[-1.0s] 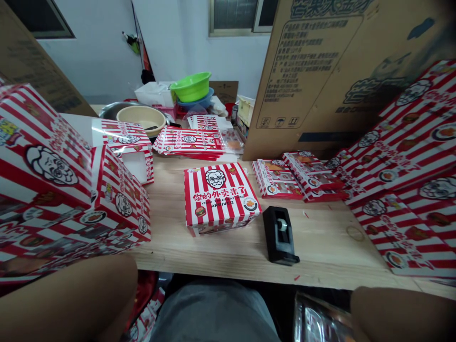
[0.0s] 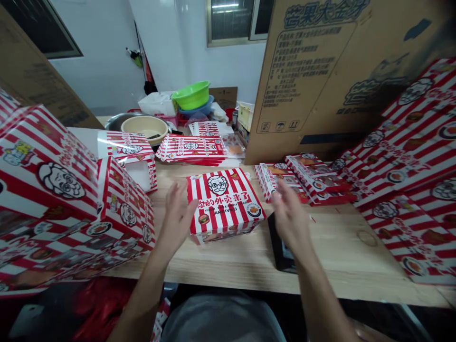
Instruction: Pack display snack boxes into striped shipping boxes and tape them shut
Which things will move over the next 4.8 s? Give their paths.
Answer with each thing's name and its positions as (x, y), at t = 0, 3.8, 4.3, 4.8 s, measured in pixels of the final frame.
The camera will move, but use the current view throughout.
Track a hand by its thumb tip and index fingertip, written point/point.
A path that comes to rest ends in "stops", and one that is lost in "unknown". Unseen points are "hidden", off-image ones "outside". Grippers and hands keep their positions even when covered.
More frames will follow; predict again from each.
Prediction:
foldable striped box with white flaps: hidden (194, 92) (222, 192) (213, 198)
left hand: (194, 201)/(187, 185) (184, 78)/(188, 80) (181, 198)/(191, 198) (203, 209)/(213, 197)

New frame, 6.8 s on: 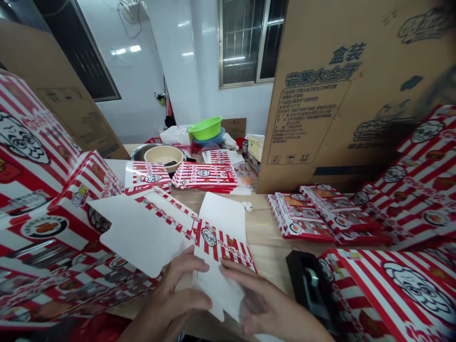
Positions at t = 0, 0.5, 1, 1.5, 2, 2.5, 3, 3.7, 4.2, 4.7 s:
foldable striped box with white flaps: (196, 249) (197, 252) (206, 258) (232, 255) (220, 261) (247, 279) (245, 279) (244, 298) (245, 307) (242, 309)
left hand: (196, 294)/(208, 308) (201, 304)/(211, 317) (204, 318)/(207, 324) (180, 247)/(172, 226) (192, 244)/(183, 220) (213, 282)/(219, 269) (215, 241)/(211, 215) (214, 250)/(231, 239) (221, 273)/(231, 275) (230, 266)/(231, 241)
right hand: (240, 335)/(223, 272) (254, 320)/(226, 282) (255, 253)/(241, 240) (309, 259)/(323, 230) (228, 254)/(230, 233) (256, 260)/(254, 240) (268, 255)/(277, 220) (268, 234)/(267, 242) (251, 269)/(246, 234) (299, 275)/(293, 254)

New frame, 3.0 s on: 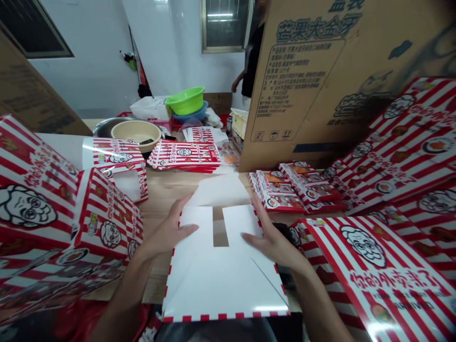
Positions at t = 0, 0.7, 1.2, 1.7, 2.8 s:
foldable striped box with white flaps: (222, 255) (221, 273) (222, 279) (219, 282) (213, 209)
left hand: (194, 223)/(189, 196) (192, 232)/(210, 219) (199, 251)/(209, 253) (208, 245)/(211, 220) (195, 257)/(209, 223)
right hand: (246, 231)/(256, 197) (246, 211)/(245, 219) (230, 244)/(226, 212) (273, 246)/(269, 227) (298, 283)/(297, 271)

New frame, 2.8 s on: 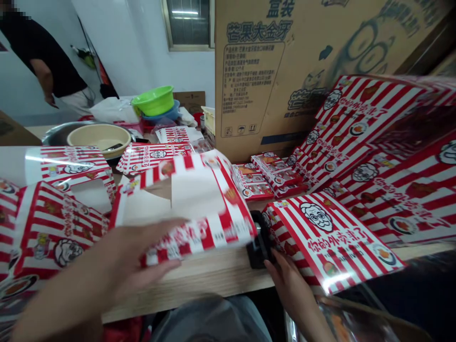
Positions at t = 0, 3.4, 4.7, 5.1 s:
foldable striped box with white flaps: (182, 207) (164, 208) stops
bunch of windowed display snack boxes: (265, 177) (271, 151) (264, 175) (155, 174)
right hand: (268, 260)/(269, 250) (307, 120)/(279, 137) (294, 180)/(256, 161) (192, 191)/(167, 118)

